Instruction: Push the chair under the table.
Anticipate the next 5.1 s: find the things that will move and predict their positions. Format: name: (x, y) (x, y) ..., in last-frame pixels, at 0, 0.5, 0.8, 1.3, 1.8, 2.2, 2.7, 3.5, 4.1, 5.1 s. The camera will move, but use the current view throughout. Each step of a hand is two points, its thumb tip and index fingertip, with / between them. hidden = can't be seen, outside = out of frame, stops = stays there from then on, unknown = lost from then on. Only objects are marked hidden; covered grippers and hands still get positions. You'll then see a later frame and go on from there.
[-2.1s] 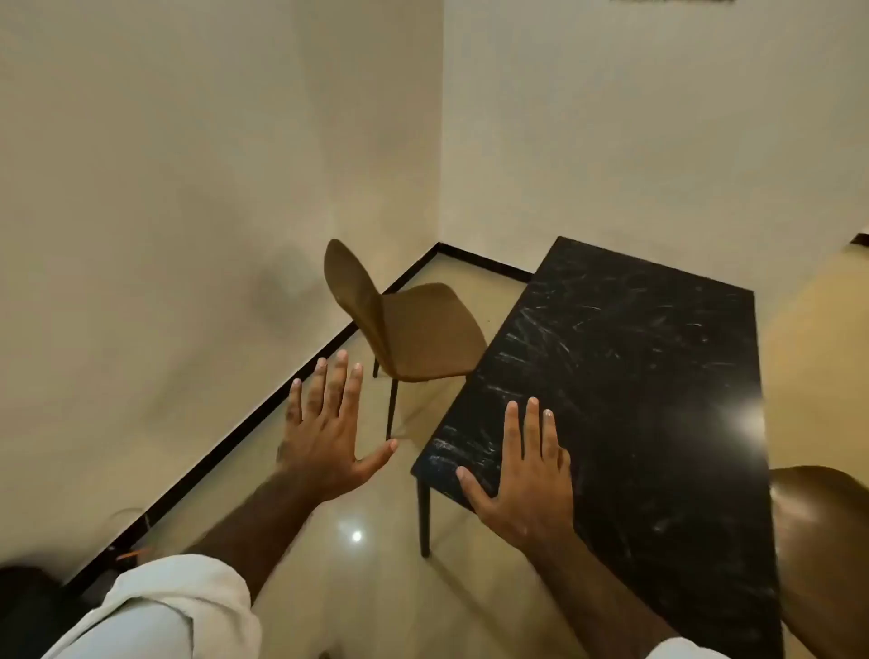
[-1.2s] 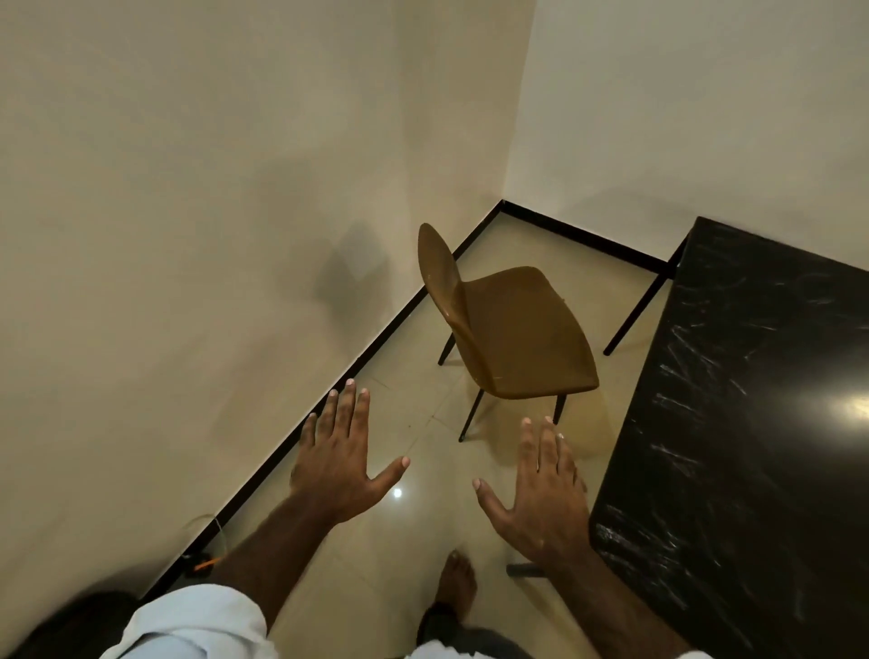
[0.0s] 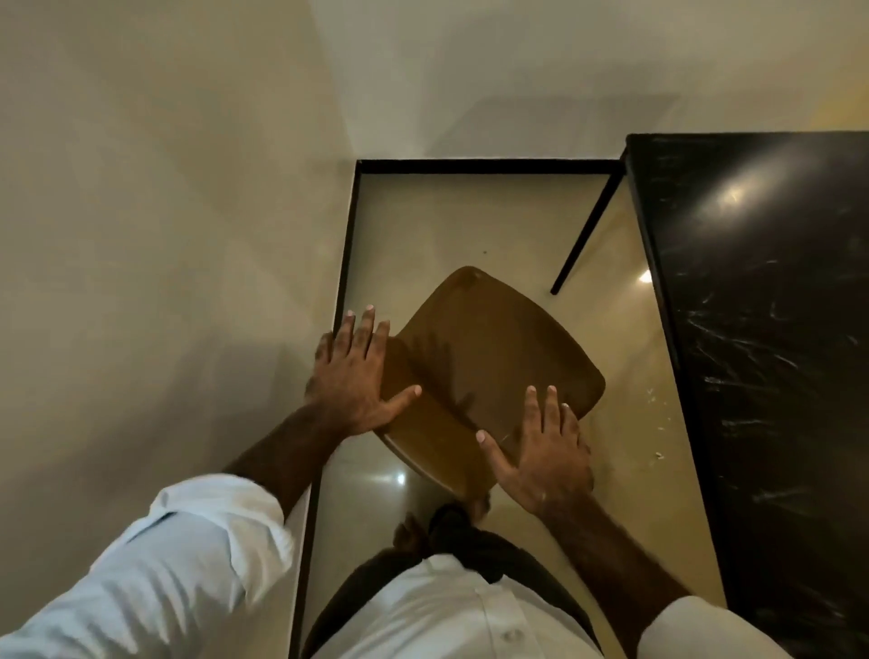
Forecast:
brown chair with black legs: (468, 380) (468, 380) (468, 380) (455, 393) (454, 391) (488, 375) (572, 370) (598, 372) (585, 365) (602, 363)
left hand: (421, 384)/(381, 313) (435, 338)/(420, 283) (418, 347)/(403, 307) (401, 350)/(383, 362) (389, 356)/(377, 360) (438, 314)/(426, 315) (564, 292)/(547, 289) (621, 292)/(606, 292) (600, 292)/(586, 290) (643, 293)/(663, 272)
right hand: (480, 432)/(534, 384) (483, 395)/(543, 382) (469, 410)/(530, 417) (473, 434)/(495, 463) (477, 435)/(474, 462) (510, 431)/(505, 457) (602, 429)/(586, 449) (649, 424)/(631, 447) (623, 419)/(604, 441) (642, 366)/(676, 407)

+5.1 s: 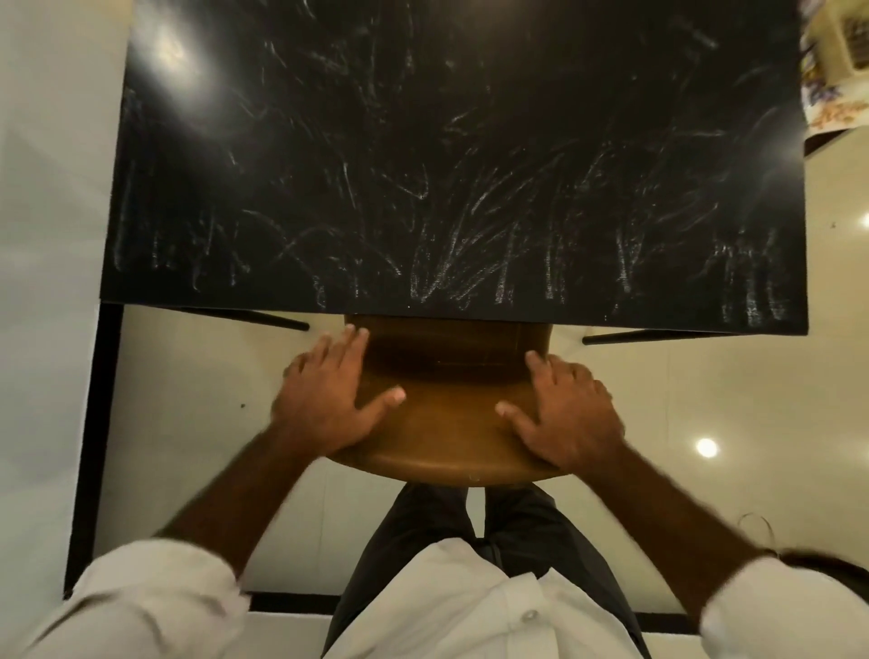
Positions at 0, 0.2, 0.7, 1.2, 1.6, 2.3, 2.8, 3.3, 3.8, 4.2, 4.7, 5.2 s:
left hand: (403, 385)/(360, 326) (434, 476)/(398, 391) (433, 483)/(397, 400) (432, 481)/(398, 403) (576, 542)/(531, 441) outside/(777, 463) outside outside outside outside outside outside
right hand: (497, 397)/(534, 349) (471, 475)/(497, 405) (472, 482)/(505, 431) (473, 474)/(507, 433) (641, 546)/(663, 487) outside outside outside outside outside outside outside

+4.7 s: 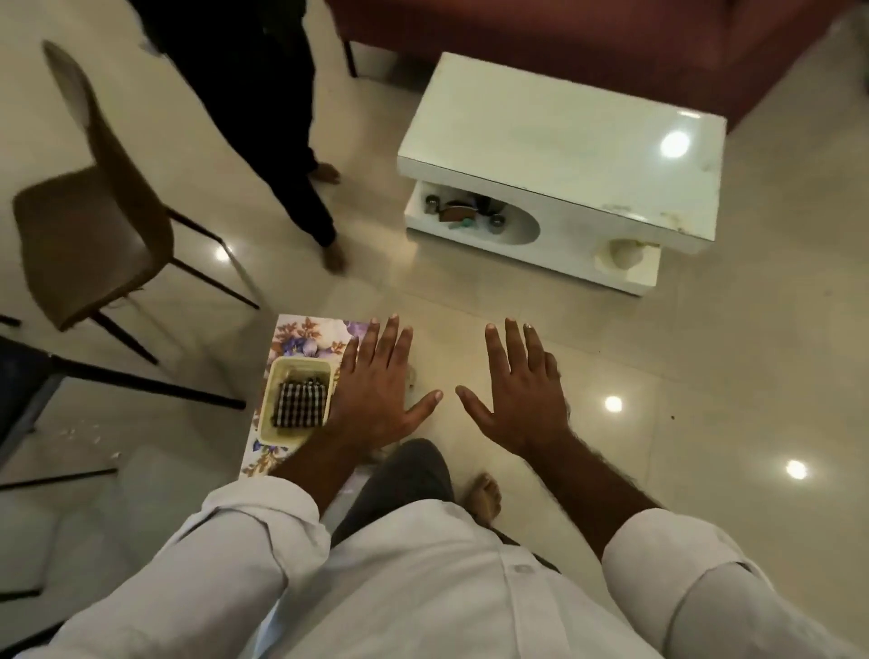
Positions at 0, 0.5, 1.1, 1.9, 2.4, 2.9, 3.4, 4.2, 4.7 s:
brown chair with black legs: (102, 217) (102, 217) (102, 217) (102, 217) (102, 217) (102, 217) (102, 217) (102, 217) (114, 195)
left hand: (440, 391)/(407, 327) (387, 290)/(341, 261) (329, 246)/(279, 245) (295, 196)/(235, 197) (241, 132)/(179, 138) (103, 81)/(44, 106) (41, 79)/(27, 136) (75, 156)/(121, 207) (88, 161)/(124, 188)
right hand: (459, 385)/(495, 330) (399, 287)/(413, 237) (332, 251)/(327, 201) (294, 166)/(271, 130) (254, 107)/(234, 81) (115, 56)/(91, 28) (23, 47)/outside (62, 109)/(46, 112) (65, 107)/(88, 112)

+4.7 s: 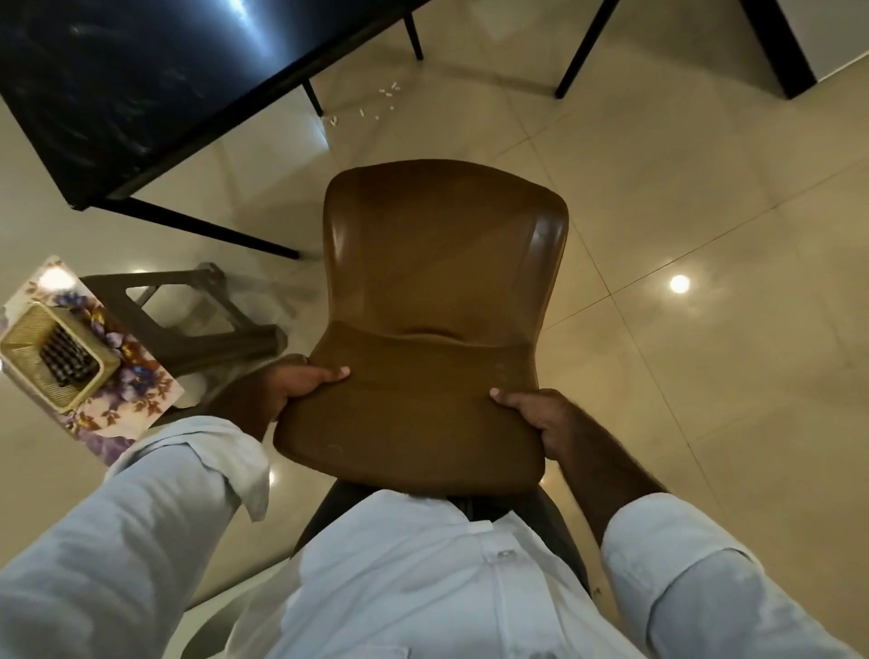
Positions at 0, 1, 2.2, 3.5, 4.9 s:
brown chair with black legs: (432, 333) (452, 161) (449, 140) (428, 117) (428, 117)
left hand: (357, 373)/(326, 378) (376, 194)/(359, 215) (366, 141)/(349, 168) (473, 92)/(396, 68) (467, 90)/(411, 122)
right hand: (485, 394)/(507, 401) (547, 101)/(569, 121) (525, 38)/(545, 47) (500, 50)/outside (508, 83)/(528, 58)

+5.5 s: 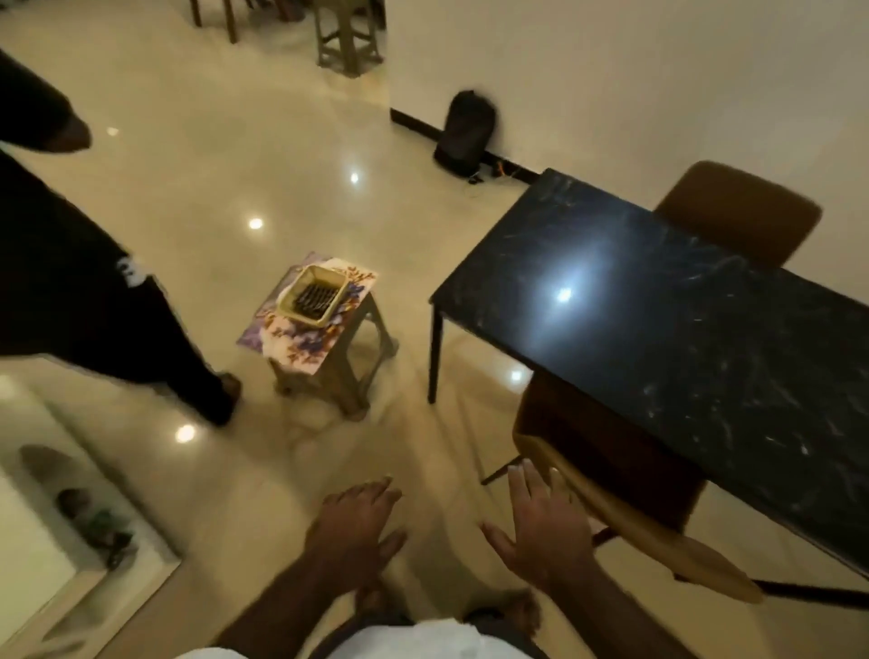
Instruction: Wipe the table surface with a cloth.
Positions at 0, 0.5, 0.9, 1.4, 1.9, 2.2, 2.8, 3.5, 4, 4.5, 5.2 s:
left hand: (407, 542)/(396, 516) (183, 504)/(164, 485) (103, 410)/(54, 384) (64, 295)/(28, 275) (80, 181)/(68, 159) (154, 108)/(151, 84) (281, 61)/(301, 44) (393, 98)/(428, 93) (441, 148)/(479, 159) (440, 181)/(470, 206) (377, 235)/(391, 267)
right hand: (475, 520)/(509, 467) (264, 472)/(305, 407) (215, 372)/(239, 316) (150, 267)/(178, 226) (142, 172)/(178, 142) (193, 115)/(229, 93) (296, 71)/(332, 64) (391, 108)/(418, 121) (422, 158)/(427, 178) (408, 185)/(389, 209) (334, 264)/(315, 289)

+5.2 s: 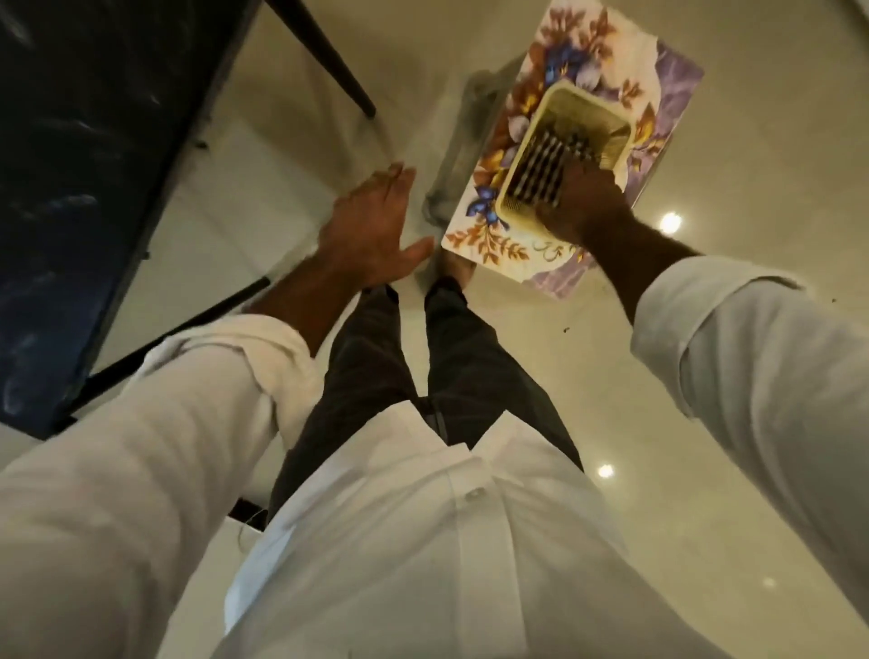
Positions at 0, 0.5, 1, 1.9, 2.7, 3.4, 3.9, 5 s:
black and white checkered cloth: (547, 169) (550, 168) (556, 179) outside (39, 3) (50, 17) outside outside
left hand: (438, 241)/(406, 164) (539, 195)/(532, 200) (537, 164)/(541, 173) outside (62, 195)/outside (94, 160)/outside (101, 142)/outside (39, 197)/outside
right hand: (530, 210)/(565, 162) (557, 176)/(573, 128) (574, 168)/(577, 164) outside (42, 108)/outside (65, 113)/outside outside outside

